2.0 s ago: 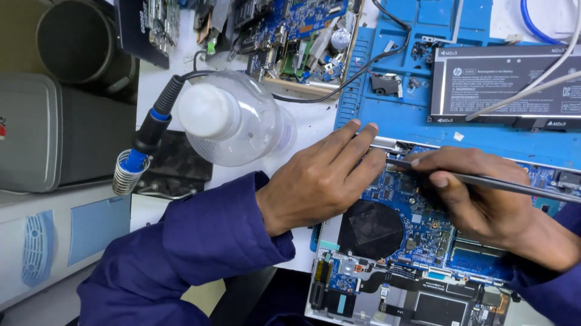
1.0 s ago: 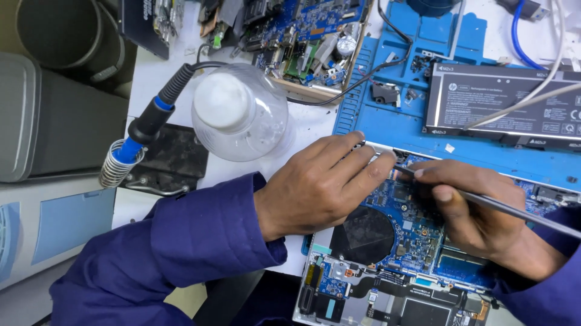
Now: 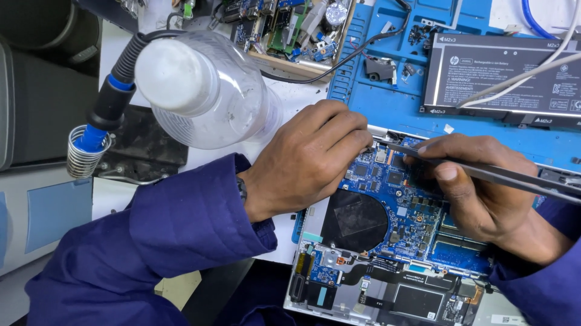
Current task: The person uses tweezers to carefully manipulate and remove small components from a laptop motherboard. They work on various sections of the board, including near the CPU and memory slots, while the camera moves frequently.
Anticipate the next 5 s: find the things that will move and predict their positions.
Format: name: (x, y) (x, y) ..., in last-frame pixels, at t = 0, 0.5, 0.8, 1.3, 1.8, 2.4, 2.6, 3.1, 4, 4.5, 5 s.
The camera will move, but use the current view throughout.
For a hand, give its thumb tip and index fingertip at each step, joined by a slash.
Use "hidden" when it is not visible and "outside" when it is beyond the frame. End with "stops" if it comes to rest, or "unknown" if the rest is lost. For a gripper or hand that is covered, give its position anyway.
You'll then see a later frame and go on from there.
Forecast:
long metal tweezers: (495, 176) (494, 169) (488, 170) (494, 172) (484, 177) (486, 175) (486, 175) (501, 173) (513, 185) outside outside
left hand: (353, 137)/(367, 137) (362, 152)/(370, 150) (367, 149)/(368, 151) (372, 151)/(373, 143) (370, 145)/(370, 144) (373, 146)/(369, 145) (372, 145)/(367, 147) (369, 150)/(370, 151) (331, 156)/(389, 128) (364, 216)/(390, 212) (394, 252)/(373, 237)
right hand: (447, 170)/(428, 149) (449, 163)/(432, 152) (444, 163)/(430, 153) (446, 169)/(435, 148) (438, 173)/(431, 162) (441, 171)/(431, 162) (440, 170)/(433, 158) (451, 167)/(442, 154) (459, 182)/(445, 160) outside outside

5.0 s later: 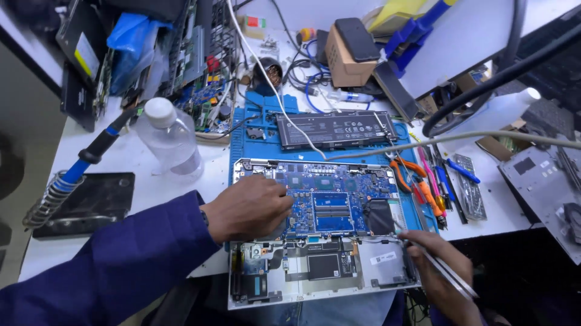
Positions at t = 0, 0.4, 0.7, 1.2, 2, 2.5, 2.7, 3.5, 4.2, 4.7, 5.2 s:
long metal tweezers: (438, 264) (392, 265) (411, 257) (416, 239) (404, 237) (435, 244) (442, 250) (438, 270) (418, 262) (435, 267) (370, 253)
left hand: (291, 211)/(279, 210) (346, 182)/(356, 172) (354, 178)/(345, 181) (354, 195)/(350, 177) (352, 221)/(356, 172) (357, 246)/(364, 180) (360, 243)/(371, 185) (364, 243)/(386, 201) (310, 247)/(316, 214) (301, 235)/(306, 213) (299, 235)/(305, 213)
right hand: (412, 249)/(403, 232) (375, 256)/(371, 243) (391, 248)/(386, 237) (399, 233)/(400, 218) (387, 233)/(384, 217) (415, 235)/(427, 228) (419, 237)/(427, 232) (413, 267)/(413, 253) (403, 262)/(403, 248) (416, 266)/(412, 263) (367, 258)/(363, 243)

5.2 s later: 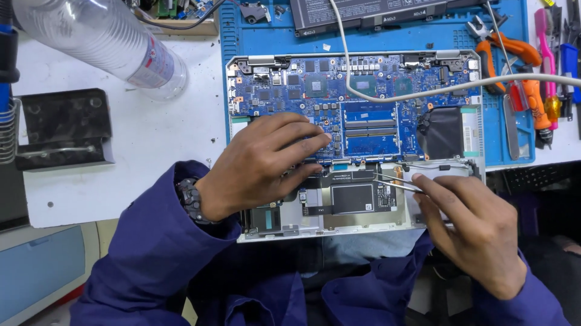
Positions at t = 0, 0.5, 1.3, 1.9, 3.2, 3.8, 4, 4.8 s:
long metal tweezers: (425, 191) (395, 183) (391, 184) (390, 182) (380, 180) (388, 180) (391, 180) (385, 179)
left hand: (321, 169)/(329, 140) (314, 161)/(323, 158) (310, 162)/(317, 162) (310, 160)/(316, 162) (310, 161)/(314, 163) (314, 163)/(312, 166) stops
right hand: (419, 197)/(416, 177) (388, 191)/(384, 171) (389, 189)/(386, 173) (380, 185)/(379, 176) (379, 178)/(371, 176) (382, 182)/(381, 177) (383, 182)/(385, 176) (371, 181)/(371, 171)

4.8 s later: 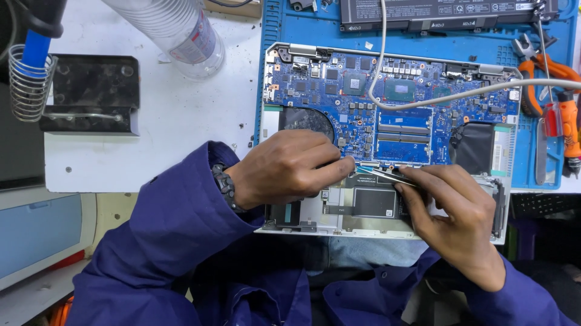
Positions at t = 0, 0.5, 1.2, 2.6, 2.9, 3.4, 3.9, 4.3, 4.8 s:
long metal tweezers: (415, 184) (423, 184) (396, 193) (386, 194) (381, 193) (394, 193) (363, 190) (367, 190) (371, 191)
left hand: (345, 160)/(347, 162) (344, 164)/(349, 160) (338, 161)/(335, 165) (328, 157)/(340, 161) (325, 143)/(344, 137) (323, 140)/(344, 139) (320, 143)/(342, 141) (307, 149)/(320, 158) (304, 174)/(304, 170)
right hand: (399, 184)/(401, 174) (415, 184)/(418, 177) (390, 196)/(391, 190) (379, 195)/(380, 187) (377, 197)/(376, 186) (386, 197)/(388, 188) (356, 192)/(356, 184) (361, 194)/(362, 186) (364, 193)/(365, 183)

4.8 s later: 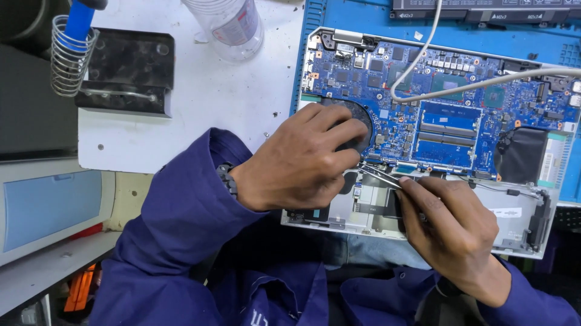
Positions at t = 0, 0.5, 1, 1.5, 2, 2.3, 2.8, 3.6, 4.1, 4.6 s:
long metal tweezers: (410, 189) (445, 194) (427, 175) (432, 176) (432, 177) (428, 175) (420, 177) (422, 174) (426, 172) (431, 173)
left hand: (340, 167)/(340, 162) (321, 157)/(345, 131) (359, 151)/(367, 146) (379, 151)/(378, 151) (381, 161)/(383, 153) (376, 156)/(383, 145) (376, 159)/(382, 148) (377, 153)/(378, 148) (377, 155)/(374, 152) (374, 155)/(379, 149)
right hand: (401, 191)/(405, 181) (433, 196)/(435, 180) (419, 189)/(424, 172) (421, 196)/(424, 173) (425, 196)/(426, 171) (425, 199)/(418, 173) (421, 208)/(410, 176) (428, 209)/(417, 176) (431, 203)/(423, 172) (435, 203)/(424, 172)

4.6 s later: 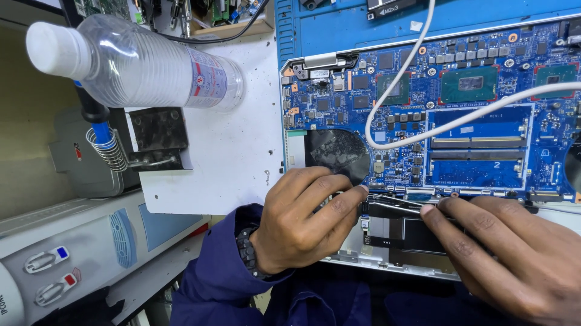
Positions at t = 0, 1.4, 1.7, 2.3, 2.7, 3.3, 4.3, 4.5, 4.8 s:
long metal tweezers: (440, 212) (437, 216) (439, 215) (439, 216) (438, 215) (436, 214) (449, 206) stops
left hand: (360, 197)/(363, 191) (361, 196)/(362, 191) (363, 198)/(361, 191) (361, 197)/(363, 188) (362, 195)/(359, 191) (360, 193)/(359, 186) (358, 190)/(361, 182) (362, 186)/(361, 180) (360, 185)/(359, 182)
right hand: (447, 251)/(429, 212) (450, 262)/(426, 216) (447, 250)/(429, 214) (447, 251)/(429, 215) (450, 252)/(428, 214) (455, 266)/(426, 214) (461, 231)/(444, 205) (459, 228)/(442, 204) (461, 223)/(443, 200)

